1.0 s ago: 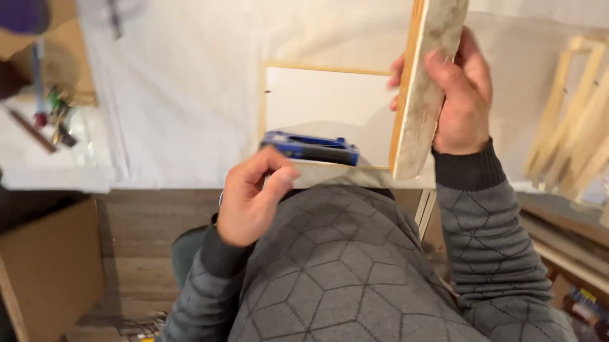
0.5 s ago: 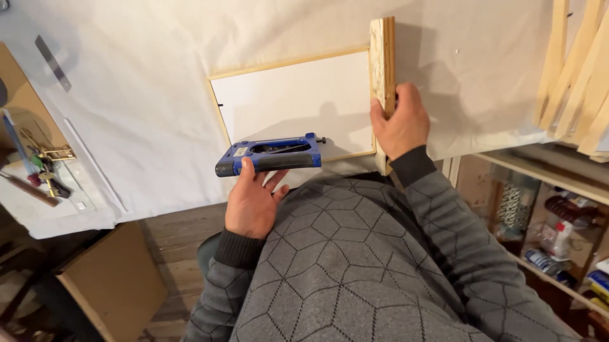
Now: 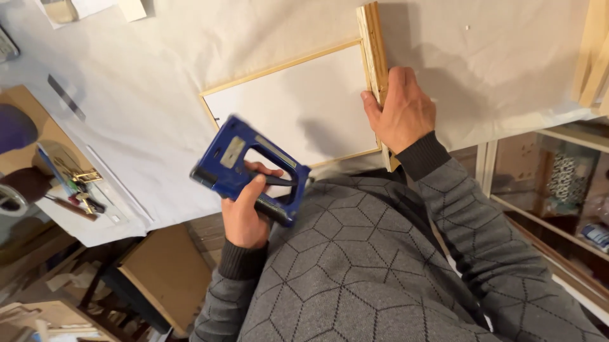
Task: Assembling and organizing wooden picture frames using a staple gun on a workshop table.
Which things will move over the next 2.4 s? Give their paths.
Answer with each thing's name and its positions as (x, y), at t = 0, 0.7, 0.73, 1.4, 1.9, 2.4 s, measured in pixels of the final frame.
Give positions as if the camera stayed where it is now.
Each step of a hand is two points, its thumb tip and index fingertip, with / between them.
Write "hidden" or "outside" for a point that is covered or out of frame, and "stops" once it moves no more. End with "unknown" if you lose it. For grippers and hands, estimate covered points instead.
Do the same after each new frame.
blue staple gun: (251, 169) (335, 92) (336, 91) (336, 90) (335, 104) (344, 145)
long wooden block: (378, 84) (375, 71) (374, 71) (370, 71) (376, 74) (373, 85)
left hand: (261, 180)/(258, 166) (324, 119)/(322, 93) (324, 118)/(324, 92) (327, 106)/(320, 95) (323, 123)/(321, 109) (335, 167)/(328, 149)
right hand: (365, 95)/(391, 81) (364, 76)/(388, 69) (365, 76)/(389, 69) (364, 78)/(385, 72) (372, 108)/(393, 90) (373, 128)/(396, 122)

